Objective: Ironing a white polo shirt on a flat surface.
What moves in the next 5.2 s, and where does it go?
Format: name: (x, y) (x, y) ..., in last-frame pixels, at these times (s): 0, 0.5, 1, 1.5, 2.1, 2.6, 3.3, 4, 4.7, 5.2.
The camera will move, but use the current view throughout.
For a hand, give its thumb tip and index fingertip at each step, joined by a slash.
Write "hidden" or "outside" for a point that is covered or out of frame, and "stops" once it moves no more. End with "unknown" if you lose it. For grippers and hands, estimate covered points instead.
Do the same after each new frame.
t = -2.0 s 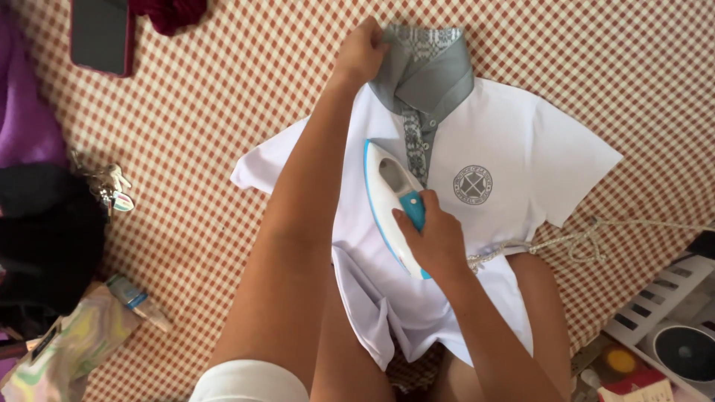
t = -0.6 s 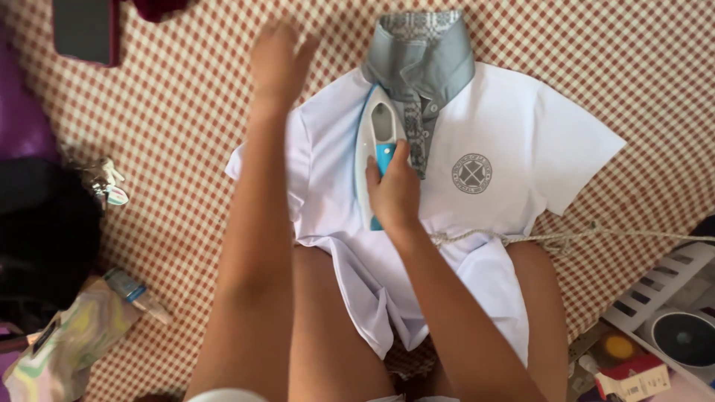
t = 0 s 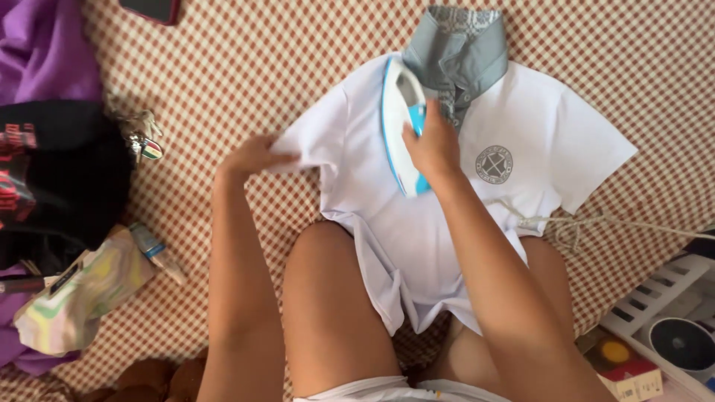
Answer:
white and blue electric iron: (407, 125) (392, 127) (369, 151) (354, 141) (321, 137) (276, 141) (250, 164) (272, 171) (368, 150) (368, 199)
white polo shirt with gray collar: (441, 184) (432, 194) (425, 195) (418, 194) (416, 181) (386, 197) (393, 199) (407, 201) (415, 190) (427, 189)
left hand: (291, 155)/(280, 144) (282, 148)/(283, 141) (269, 146)/(273, 151) (241, 132)/(247, 136) (286, 164)/(281, 164) (291, 202)/(272, 203) (298, 214)/(281, 218) (248, 218)/(242, 213) (254, 130)/(248, 130) (253, 113)/(248, 110)
right hand: (403, 126)/(425, 104) (396, 117)/(415, 96) (378, 147)/(392, 129) (366, 136)/(380, 114) (347, 134)/(340, 106) (313, 137)/(298, 117) (292, 151)/(277, 142) (312, 170)/(295, 161) (379, 142)/(395, 123) (385, 202)/(389, 186)

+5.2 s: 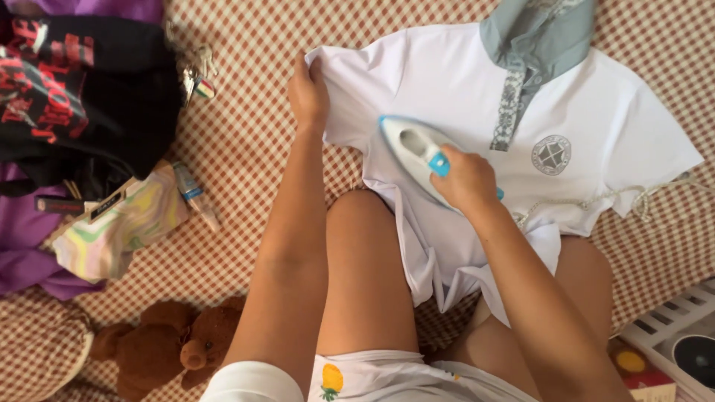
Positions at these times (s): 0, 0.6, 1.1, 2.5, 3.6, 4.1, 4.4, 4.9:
white and blue electric iron: (430, 162) (449, 78) (443, 80) outside stops
white polo shirt with gray collar: (492, 162) (492, 148) (487, 150) (491, 135) (503, 65) (517, 58) (512, 63) (502, 68)
left hand: (314, 59)/(308, 56) (297, 76)/(298, 74) (304, 80)/(291, 72) (379, 35)/(377, 8) (399, 71)/(376, 54) (365, 138)/(362, 133) (374, 144)/(361, 144) (391, 19)/(384, 52)
right hand: (438, 172)/(444, 156) (447, 73)/(472, 60) (437, 70)/(464, 65) (652, 105)/(690, 90) (608, 107)/(621, 115) (590, 186)/(592, 190) (590, 186)/(595, 192) (624, 76)/(618, 96)

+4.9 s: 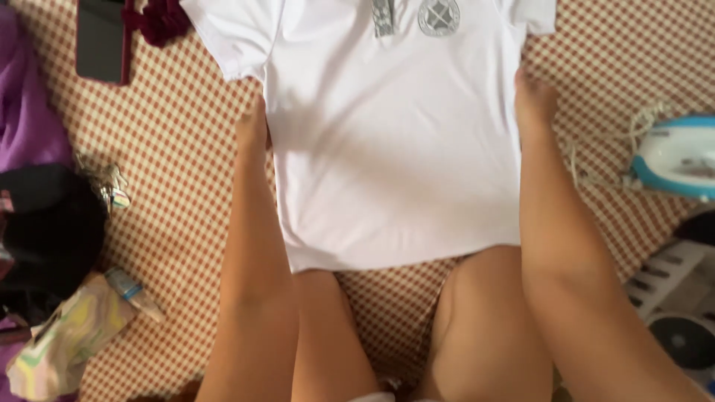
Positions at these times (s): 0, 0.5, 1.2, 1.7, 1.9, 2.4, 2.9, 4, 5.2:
white and blue electric iron: (679, 157) (679, 157) (679, 157) (679, 157) outside (416, 186) (230, 161) (218, 144) (242, 246)
white polo shirt with gray collar: (393, 100) (392, 117) (386, 108) (377, 117) (377, 117) (377, 93) (367, 91) (397, 93) (375, 100)
left hand: (263, 98)/(273, 126) (243, 77)/(230, 82) (296, 232)/(291, 233) (377, 223)/(366, 196) (393, 239)/(381, 204) (276, 219)/(256, 224) (292, 234)/(288, 235) (218, 48)/(207, 47) (296, 254)/(288, 248)
right hand: (519, 69)/(524, 86) (544, 43)/(548, 57) (515, 191)/(527, 198) (634, 184)/(697, 187) (665, 149)/(713, 155) (445, 115)/(464, 97) (243, 118)/(270, 110) (250, 123)/(276, 116) (271, 198)/(298, 194)

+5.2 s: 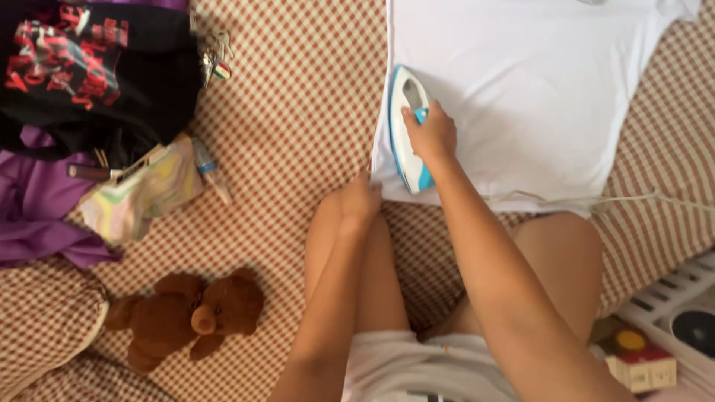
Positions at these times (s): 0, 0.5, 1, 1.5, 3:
white and blue electric iron: (410, 127) (401, 155) (442, 80) (451, 102) (524, 101)
white polo shirt with gray collar: (508, 61) (505, 58) (505, 58) (508, 69) (488, 84)
left hand: (378, 186)/(368, 180) (356, 164)/(353, 163) (395, 88)/(375, 88) (386, 33)/(380, 39) (474, 232)/(481, 225)
right hand: (402, 113)/(422, 120) (392, 140)/(414, 136) (436, 53)/(457, 63) (447, 87)/(468, 86) (515, 111)/(523, 95)

